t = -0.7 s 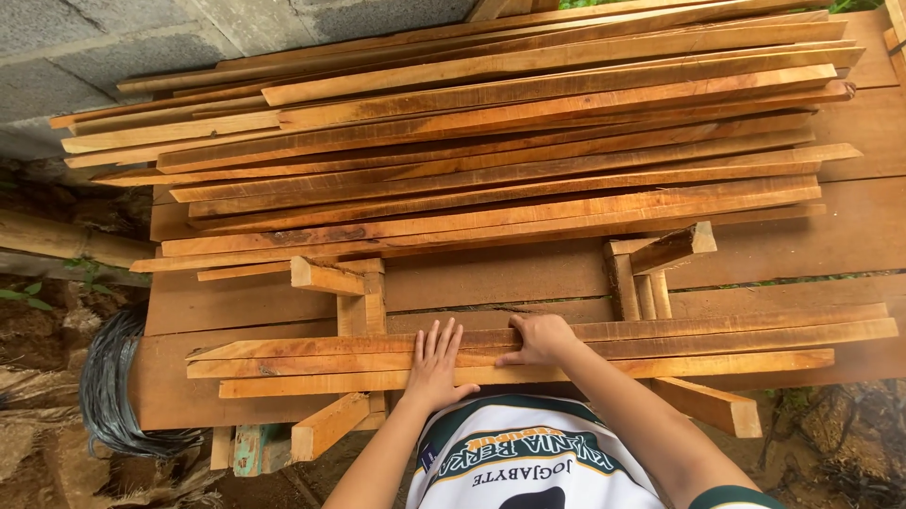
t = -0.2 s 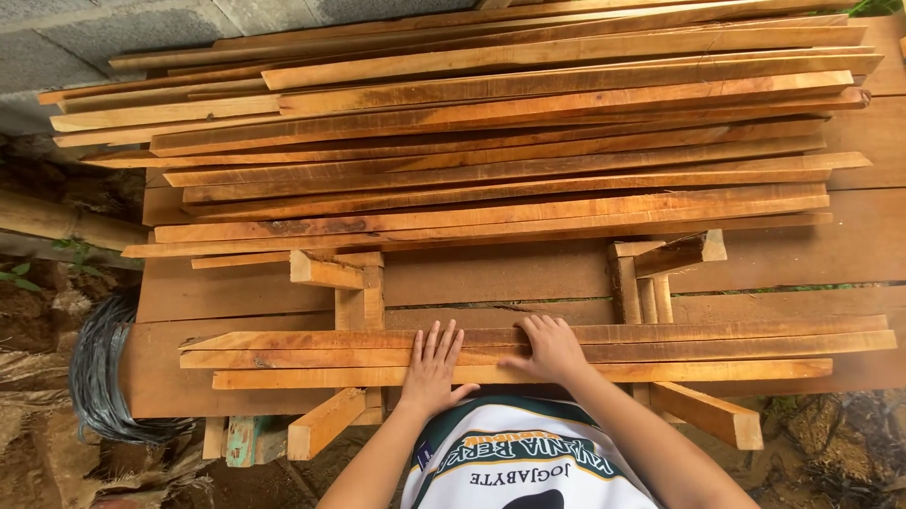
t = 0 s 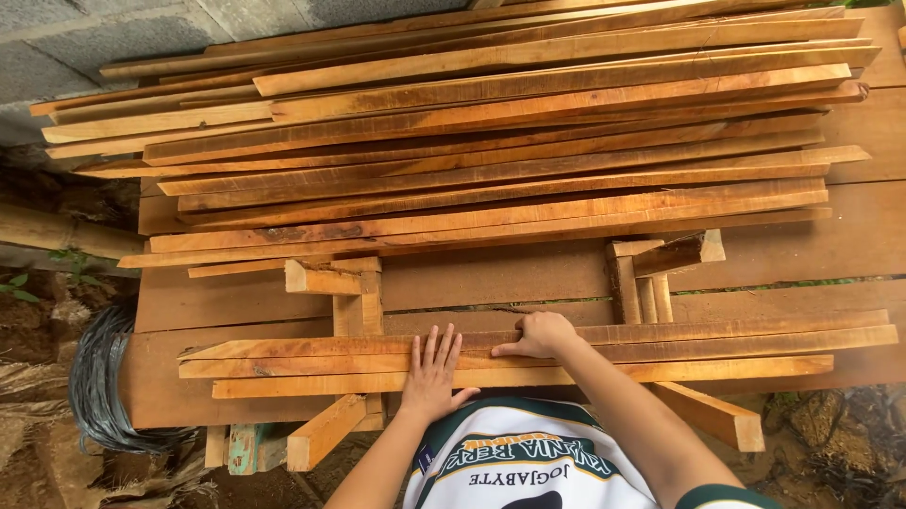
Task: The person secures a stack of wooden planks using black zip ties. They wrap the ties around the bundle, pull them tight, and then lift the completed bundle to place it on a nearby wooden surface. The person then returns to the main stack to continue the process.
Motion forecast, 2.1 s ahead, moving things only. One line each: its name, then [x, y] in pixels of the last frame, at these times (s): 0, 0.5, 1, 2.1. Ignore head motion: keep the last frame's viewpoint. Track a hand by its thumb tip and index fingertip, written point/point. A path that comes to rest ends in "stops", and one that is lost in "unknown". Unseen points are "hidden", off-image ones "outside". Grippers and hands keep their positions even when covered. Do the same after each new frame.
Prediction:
short light wooden plank: [524, 376] [524, 376] [527, 370] [517, 296]
left hand: [475, 393]/[460, 336] [474, 392]/[462, 339] [463, 388]/[457, 355] [470, 319]/[455, 291]
right hand: [492, 355]/[524, 340] [490, 362]/[521, 339] [514, 356]/[526, 323] [542, 307]/[541, 286]

